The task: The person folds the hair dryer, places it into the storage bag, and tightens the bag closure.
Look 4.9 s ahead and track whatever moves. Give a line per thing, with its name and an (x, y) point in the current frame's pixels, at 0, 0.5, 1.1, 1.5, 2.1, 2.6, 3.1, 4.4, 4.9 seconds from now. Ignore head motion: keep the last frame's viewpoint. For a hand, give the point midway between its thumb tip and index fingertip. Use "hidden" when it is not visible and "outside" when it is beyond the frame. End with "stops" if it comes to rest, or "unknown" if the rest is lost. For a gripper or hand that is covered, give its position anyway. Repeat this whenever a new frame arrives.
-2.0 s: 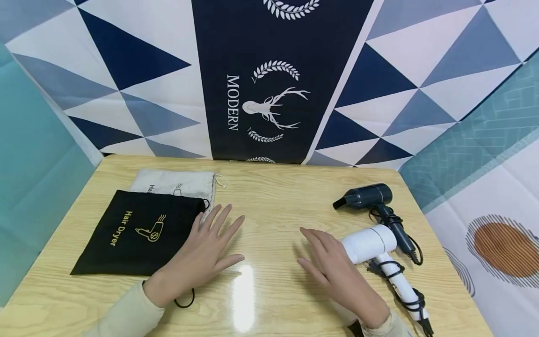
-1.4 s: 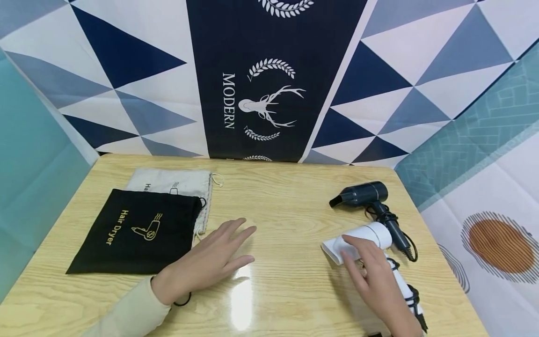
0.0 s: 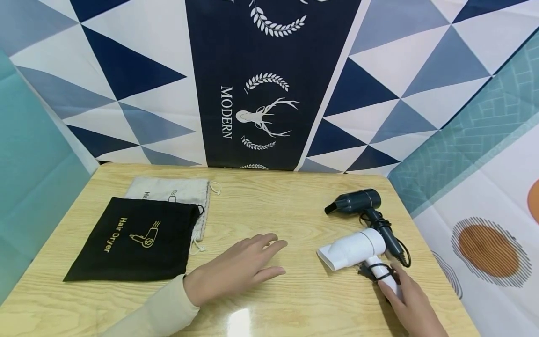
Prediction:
white hair dryer: (367, 248) (367, 248) (367, 248) (369, 248) (367, 248) (367, 249) (371, 242) (310, 246) (294, 238)
left hand: (294, 256) (329, 260) (353, 257) (365, 254) (360, 255) (359, 254) (359, 241) (321, 235) (302, 230)
right hand: (395, 271) (395, 280) (396, 281) (397, 282) (396, 282) (393, 286) (397, 278) (347, 270) (329, 260)

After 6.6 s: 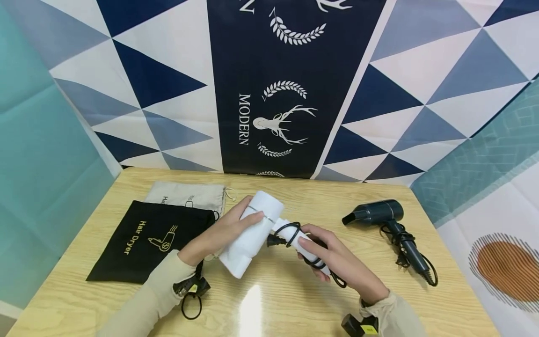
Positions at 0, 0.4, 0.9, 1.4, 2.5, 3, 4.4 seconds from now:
white hair dryer: (264, 228) (248, 216) (250, 214) (248, 212) (255, 218) (260, 224) (264, 229)
left hand: (273, 207) (259, 193) (257, 186) (255, 182) (258, 189) (264, 194) (262, 197)
right hand: (306, 239) (289, 228) (291, 224) (290, 222) (297, 214) (296, 211) (298, 217)

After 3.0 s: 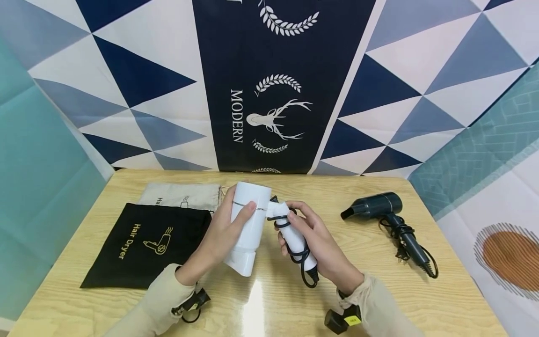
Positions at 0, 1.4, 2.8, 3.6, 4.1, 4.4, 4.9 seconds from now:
white hair dryer: (257, 225) (261, 230) (264, 239) (269, 249) (262, 253) stops
left hand: (260, 193) (258, 197) (257, 208) (269, 221) (257, 230) (252, 231) (253, 236)
right hand: (293, 210) (295, 215) (297, 222) (298, 230) (302, 238) (300, 265) (295, 264)

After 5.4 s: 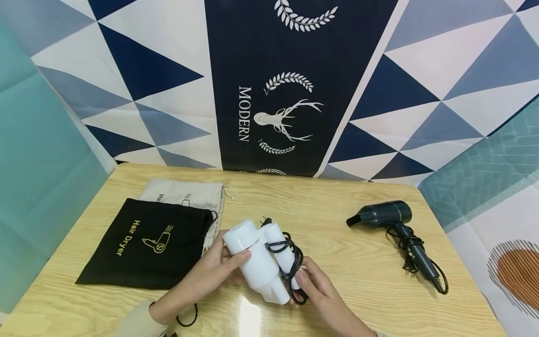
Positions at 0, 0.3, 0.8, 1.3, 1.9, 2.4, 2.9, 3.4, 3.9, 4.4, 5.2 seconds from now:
white hair dryer: (264, 261) (262, 259) (260, 257) (258, 261) (254, 265) (246, 265) (227, 259) (216, 260) (209, 266) (211, 269) (219, 274)
black drawstring bag: (147, 242) (147, 242) (147, 242) (146, 242) (145, 241) (147, 239) (148, 245) (146, 247) (141, 255) (148, 257) (158, 263)
left hand: (255, 244) (244, 245) (208, 237) (203, 241) (190, 232) (179, 224) (187, 232) (191, 234) (189, 233) (199, 239) (212, 251)
right hand: (301, 270) (301, 267) (300, 264) (298, 266) (293, 269) (284, 264) (266, 259) (251, 258) (247, 264) (243, 259) (228, 257)

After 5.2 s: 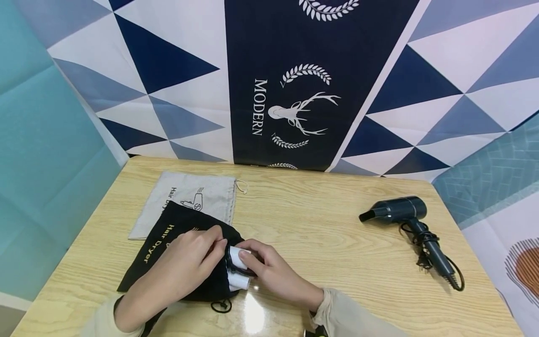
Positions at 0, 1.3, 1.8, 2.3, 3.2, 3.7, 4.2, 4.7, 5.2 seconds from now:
black drawstring bag: (179, 256) (194, 268) (201, 278) (202, 279) (205, 277) stops
left hand: (230, 245) (251, 267) (264, 281) (268, 286) outside outside unknown

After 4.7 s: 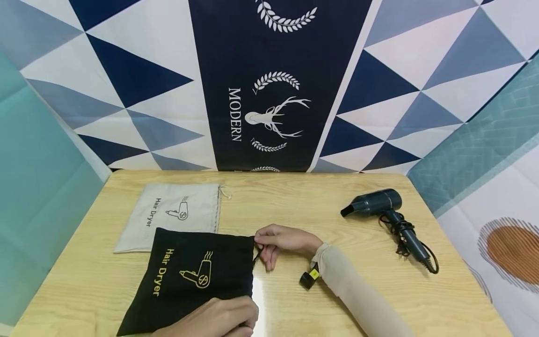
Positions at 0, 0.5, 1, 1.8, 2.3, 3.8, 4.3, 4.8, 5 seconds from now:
left hand: (261, 336) (257, 321) (225, 300) (263, 334) outside outside unknown
right hand: (267, 247) (265, 231) (262, 223) (257, 221) (245, 213) (233, 208) (236, 209) (227, 230) (211, 254)

